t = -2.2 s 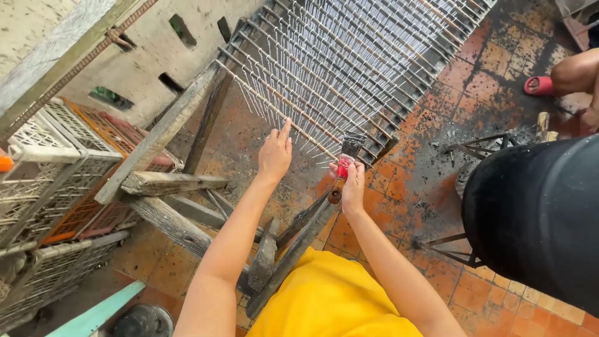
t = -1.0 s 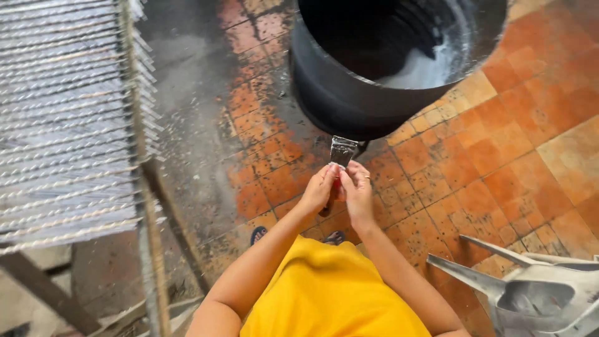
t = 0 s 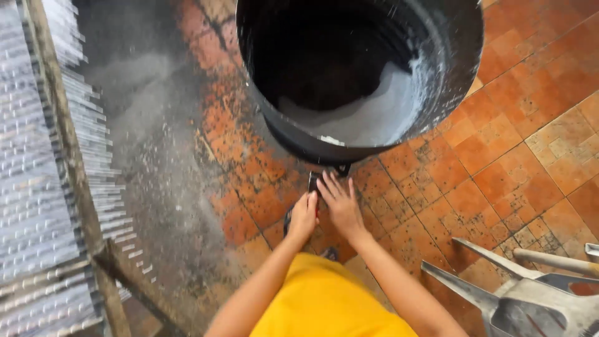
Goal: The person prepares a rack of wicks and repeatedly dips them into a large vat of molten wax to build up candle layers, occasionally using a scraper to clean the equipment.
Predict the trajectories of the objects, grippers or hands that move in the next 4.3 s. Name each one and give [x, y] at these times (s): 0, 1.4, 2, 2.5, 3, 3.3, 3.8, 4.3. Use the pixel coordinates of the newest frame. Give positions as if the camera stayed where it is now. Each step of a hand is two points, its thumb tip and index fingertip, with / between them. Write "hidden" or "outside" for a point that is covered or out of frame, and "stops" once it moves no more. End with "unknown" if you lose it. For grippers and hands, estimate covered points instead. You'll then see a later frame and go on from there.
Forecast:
red-handled metal scraper: [314, 192] [282, 142] [328, 104] [564, 166] outside outside outside outside
left hand: [315, 193]/[319, 208] [286, 143]/[277, 119] [340, 97]/[340, 85] outside outside outside outside outside
right hand: [331, 200]/[318, 182] [355, 137]/[353, 131] [381, 146]/[382, 137] [579, 182]/[572, 164] outside outside outside outside

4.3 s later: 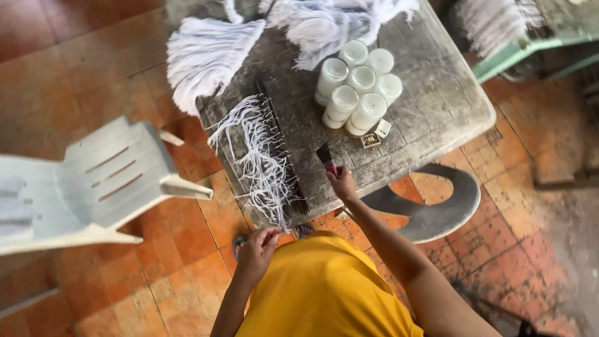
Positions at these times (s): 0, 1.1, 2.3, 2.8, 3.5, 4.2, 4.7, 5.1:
left hand: [277, 237]/[281, 230] [253, 188]/[259, 188] [256, 195]/[269, 193] [249, 194]/[253, 190] [258, 187]/[271, 179] [249, 171]/[256, 161] [241, 91]/[242, 77] [249, 79]/[246, 77]
right hand: [327, 173]/[333, 172] [321, 170]/[333, 158] [274, 207]/[279, 203] [288, 203]/[292, 200] [289, 206]/[293, 206] [290, 205]/[294, 206] [290, 205]/[300, 210] [295, 205]/[297, 211]

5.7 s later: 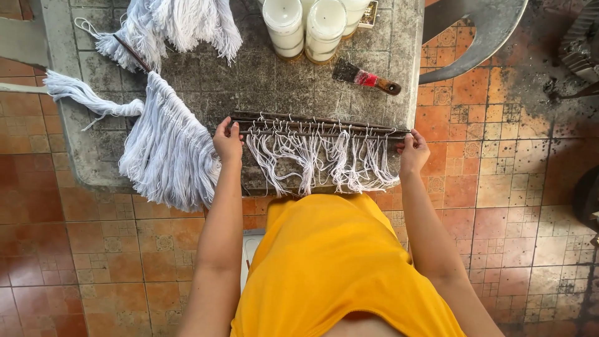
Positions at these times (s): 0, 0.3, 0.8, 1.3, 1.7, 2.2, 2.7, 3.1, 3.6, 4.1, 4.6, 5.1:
red-handled metal scraper: [366, 79] [366, 79] [366, 79] [366, 79] [363, 78] [464, 157] outside outside outside outside outside outside
wooden rod with hanging wicks: [320, 133] [320, 134] [321, 136] [320, 133] [311, 128] [336, 138] [502, 186] outside outside outside hidden outside
wooden rod with hanging wicks: [320, 129] [320, 130] [322, 132] [320, 129] [311, 125] [336, 135] [477, 172] outside outside outside outside outside
left hand: [234, 125]/[229, 121] [237, 125]/[234, 123] [238, 123]/[237, 126] [239, 124]/[238, 125] [237, 115]/[237, 116] [253, 121]/[252, 120] [412, 157]/[406, 154] outside/[592, 126] outside outside unknown
right hand: [409, 135]/[412, 130] [406, 133]/[412, 132] [410, 137]/[413, 139] [411, 134]/[415, 136] [371, 87]/[376, 73] [452, 149]/[454, 148] outside outside outside outside outside outside

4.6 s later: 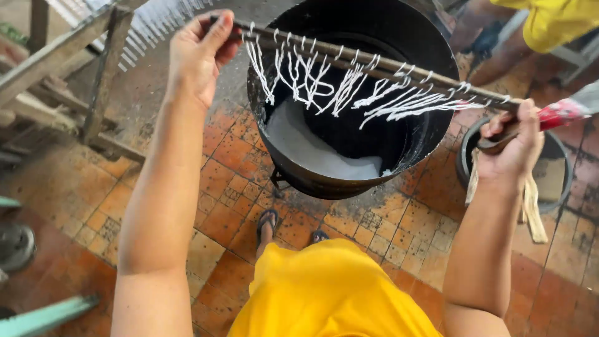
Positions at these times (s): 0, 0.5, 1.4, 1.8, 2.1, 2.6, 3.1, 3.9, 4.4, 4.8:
red-handled metal scraper: [554, 114] [411, 181] [397, 209] [307, 160] [299, 153] [302, 145] [389, 83] [390, 94] [378, 116] [377, 116]
wooden rod with hanging wicks: [374, 66] [314, 130] [310, 145] [312, 145] [318, 114] [373, 33] [362, 33] [354, 70] [346, 97] [346, 98]
wooden rod with hanging wicks: [374, 60] [316, 145] [315, 157] [311, 152] [307, 151] [304, 148] [309, 146] stops
left hand: [231, 24]/[229, 21] [245, 93]/[242, 92] [263, 110]/[263, 100] [297, 141]/[298, 136] [308, 113]/[308, 110] [357, 24]/[363, 26] [351, 30]/[350, 29] [346, 72]/[349, 63] [341, 97]/[343, 94] [341, 98]/[342, 95]
right hand: [526, 102]/[518, 114] [395, 166]/[394, 174] [387, 189]/[385, 198] [294, 156]/[296, 157] [287, 135]/[292, 131] [295, 121]/[292, 127] [383, 68]/[381, 75] [388, 93]/[391, 91] [377, 115]/[379, 114] [376, 115]/[379, 114]

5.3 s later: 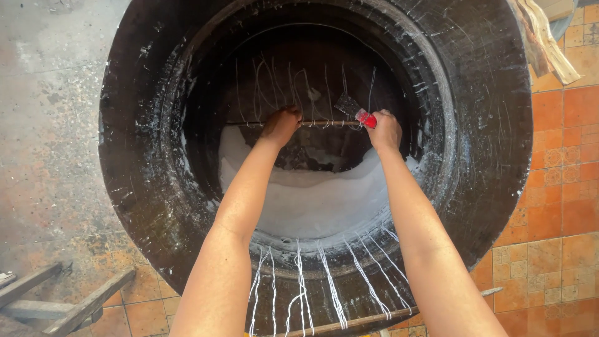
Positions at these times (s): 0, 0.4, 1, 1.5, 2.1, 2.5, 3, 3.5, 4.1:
red-handled metal scraper: [363, 117] [375, 111] [485, 128] outside [563, 232] [563, 237] [558, 233] [579, 244] [583, 248]
wooden rod with hanging wicks: [307, 123] [310, 121] [306, 140] [301, 195] [302, 235] [313, 220] [309, 219] [326, 240] [346, 249]
left hand: [300, 125]/[297, 122] [298, 126]/[296, 123] [278, 160]/[268, 144] [250, 232]/[242, 215] [279, 282]/[265, 264] [342, 240]/[329, 235] [368, 255]/[358, 239] [237, 266]/[237, 244] [182, 273]/[178, 238]
right hand: [366, 125]/[370, 122] [377, 123]/[383, 120] [466, 154]/[489, 128] [576, 218]/outside [545, 262]/[570, 234] [533, 263]/[560, 240] [530, 261]/[558, 241] [541, 265]/[582, 267] [540, 265]/[596, 278]

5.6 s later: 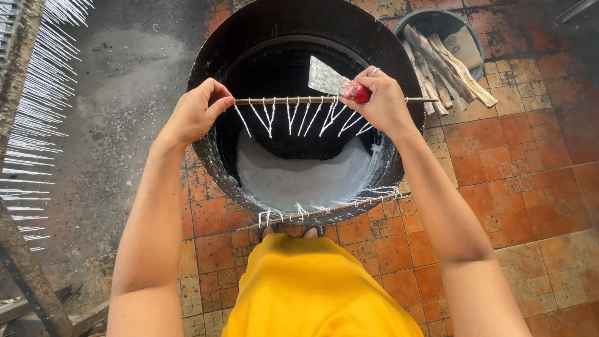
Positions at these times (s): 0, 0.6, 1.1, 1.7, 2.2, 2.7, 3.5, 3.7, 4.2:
red-handled metal scraper: [348, 89] [354, 90] [368, 94] [374, 135] [348, 128] [334, 120] [385, 99] [369, 106] [370, 113]
wooden rod with hanging wicks: [323, 99] [322, 100] [330, 98] [333, 73] [329, 64] [318, 57] [322, 42] stops
left hand: [233, 101]/[228, 100] [234, 99]/[229, 98] [235, 96]/[231, 96] [227, 86]/[223, 89] [222, 78]/[219, 81] [212, 71]/[210, 75] [198, 70]/[195, 77] stops
right hand: [345, 104]/[350, 91] [353, 106]/[356, 94] [364, 105]/[368, 96] [367, 143]/[370, 142] [344, 132]/[351, 139] [332, 128]/[341, 129] [381, 103]/[384, 107] [365, 111]/[372, 117] [366, 121]/[372, 126]

